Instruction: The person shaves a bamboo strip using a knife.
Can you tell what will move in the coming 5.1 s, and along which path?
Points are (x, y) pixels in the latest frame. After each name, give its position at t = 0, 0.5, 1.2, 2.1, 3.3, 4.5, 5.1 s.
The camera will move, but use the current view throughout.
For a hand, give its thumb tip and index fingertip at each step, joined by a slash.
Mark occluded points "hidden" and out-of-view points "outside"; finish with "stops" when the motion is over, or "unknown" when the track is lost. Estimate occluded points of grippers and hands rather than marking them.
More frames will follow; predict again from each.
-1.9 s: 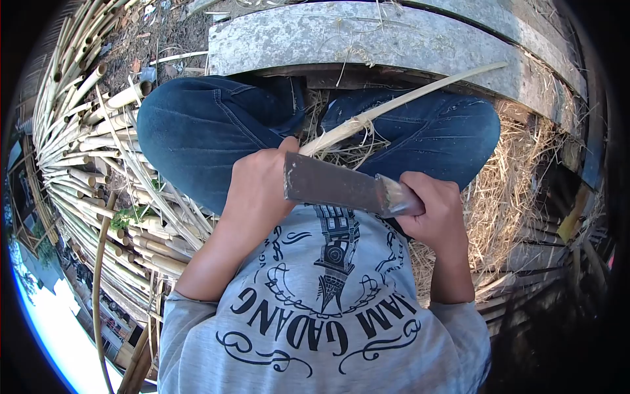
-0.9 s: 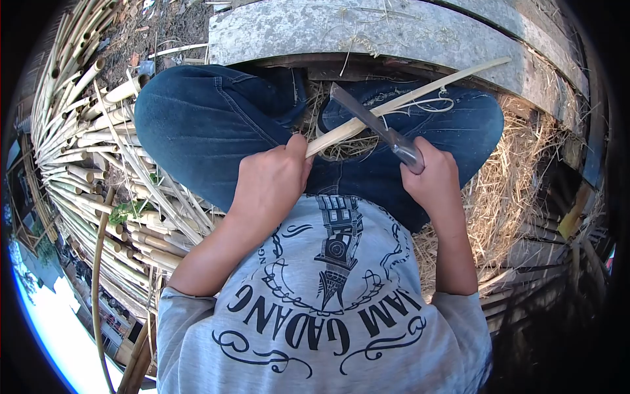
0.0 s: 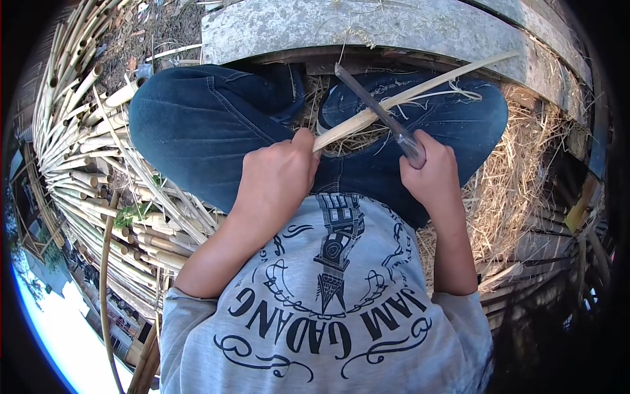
thin bamboo strip: (409, 94) (405, 86) (400, 88) (405, 92) (408, 96) (406, 106) (404, 105)
knife with metal handle: (386, 117) (424, 106) (381, 114) (442, 91) (404, 137) (378, 137) (392, 129)
left hand: (313, 152)/(301, 152) (321, 146)/(305, 149) (311, 147)/(297, 150) (306, 153)/(295, 155) (327, 162)/(297, 154) (326, 160)/(300, 154) (318, 160)/(298, 153)
right hand: (407, 154)/(411, 145) (439, 149)/(446, 146) (414, 144)/(421, 141) (460, 131)/(466, 134) (412, 147)/(412, 180) (387, 152)/(391, 188) (394, 143)/(399, 173)

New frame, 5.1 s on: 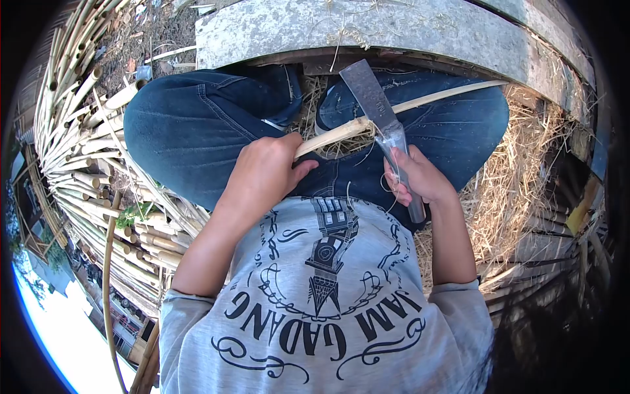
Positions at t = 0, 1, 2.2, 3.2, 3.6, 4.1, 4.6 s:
thin bamboo strip: (400, 108) (406, 82) (398, 80) (409, 42) (427, 42) (431, 56) (424, 69)
knife with metal handle: (387, 132) (403, 132) (418, 125) (403, 111) (410, 117) (434, 103) (424, 105)
left hand: (312, 165)/(291, 158) (306, 161)/(286, 155) (301, 155)/(285, 150) (316, 146)/(287, 145) (319, 143)/(288, 142) (314, 142)/(293, 134) (314, 139)/(297, 136)
right hand: (388, 148)/(394, 177) (395, 168)/(400, 169) (396, 159)/(404, 154) (388, 145)/(397, 130) (373, 153)/(392, 139) (369, 122)/(377, 121) (375, 120)/(376, 120)

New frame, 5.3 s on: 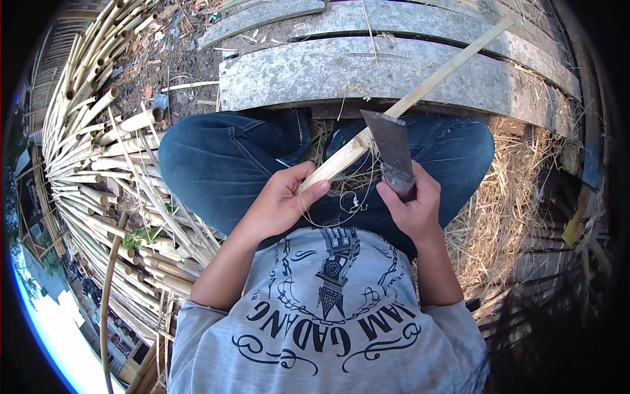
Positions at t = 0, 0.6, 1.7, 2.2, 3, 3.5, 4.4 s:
thin bamboo strip: (400, 108) (383, 107) (369, 107) (372, 121) (384, 125) (391, 128) (393, 111)
knife with metal handle: (396, 163) (359, 146) (426, 141) (367, 147) (376, 152) (413, 125) (397, 182)
left hand: (329, 185)/(317, 195) (334, 187)/(334, 196) (313, 180)/(311, 213) (321, 184)/(318, 212) (328, 187)/(324, 217) (331, 191)/(324, 220) (335, 207)/(322, 209)
right hand: (381, 181)/(393, 167) (366, 178)/(376, 153) (423, 161)/(437, 159) (381, 167)/(396, 159) (390, 169)/(405, 164) (418, 147)/(433, 145) (414, 215)/(424, 208)

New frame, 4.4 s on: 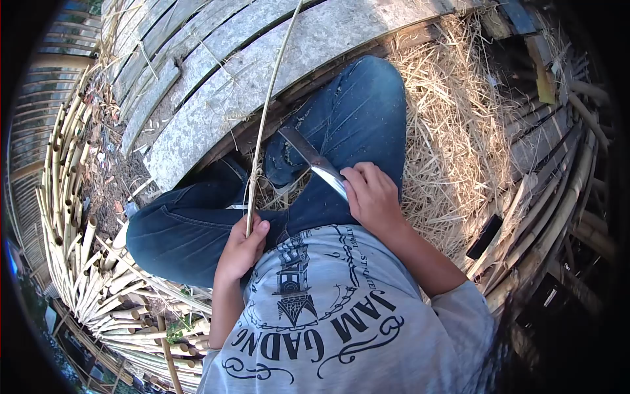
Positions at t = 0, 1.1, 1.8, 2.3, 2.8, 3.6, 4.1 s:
thin bamboo strip: (265, 113) (272, 102) (270, 103) (270, 104) stops
knife with metal handle: (320, 165) (350, 197) stops
black smartphone: (484, 237) (487, 235) (495, 229) (497, 226) (497, 223) (466, 190) (423, 195)
right hand: (344, 186)/(347, 174) (480, 231)/(499, 235) (483, 234)/(503, 239) (484, 228)/(506, 236) (483, 225)/(507, 233) (451, 200)/(483, 192) (406, 212)/(437, 191)

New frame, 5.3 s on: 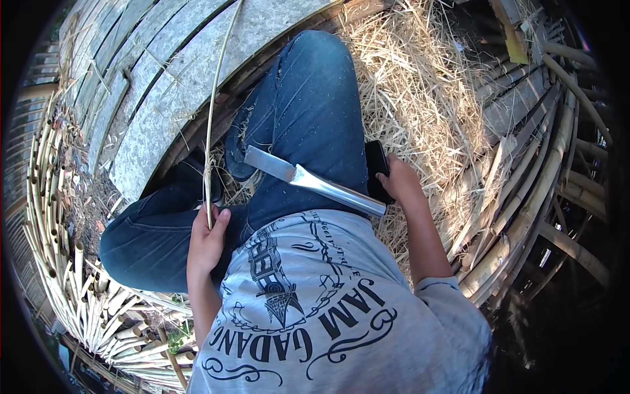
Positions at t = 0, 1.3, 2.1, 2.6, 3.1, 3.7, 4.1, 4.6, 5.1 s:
thin bamboo strip: (212, 108) (209, 109) (194, 121) (181, 142) (139, 154) (153, 149) (168, 140) (164, 146) (163, 147)
knife with metal handle: (310, 179) (238, 139) (223, 128) (220, 117) (183, 134) (199, 136) (194, 137) (202, 132) (207, 121)
left hand: (226, 211)/(217, 222) (211, 217)/(214, 224) (204, 234)/(208, 244) (214, 262)/(202, 262) (183, 236)/(198, 251) (183, 227)/(200, 247) (193, 231)/(206, 250) (193, 237)/(205, 256) unknown
right hand: (378, 175)/(390, 164) (274, 136)/(284, 130) (223, 144)/(259, 127) (217, 131)/(255, 118) (177, 143)/(195, 121) (189, 142)/(212, 113) (186, 152)/(218, 122) (196, 147)/(231, 123) (200, 134)/(233, 103)

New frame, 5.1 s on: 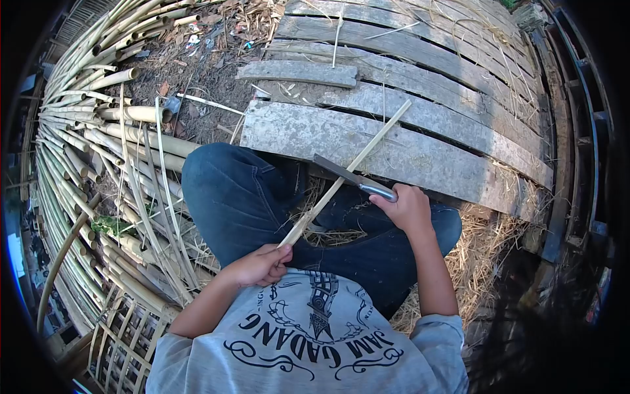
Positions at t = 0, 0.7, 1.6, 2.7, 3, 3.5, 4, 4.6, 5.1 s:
knife with metal handle: (362, 182) (362, 176) (335, 194) (346, 187) (376, 161) (360, 175) (327, 208) (315, 206) (320, 207)
right hand: (368, 198)/(395, 203) (367, 190)/(391, 196) (349, 212)/(377, 213) (358, 206)/(386, 207) (383, 183)/(402, 193) (368, 197)/(390, 200) (311, 254)/(327, 230) (339, 266)/(352, 260) (397, 297)/(411, 286)

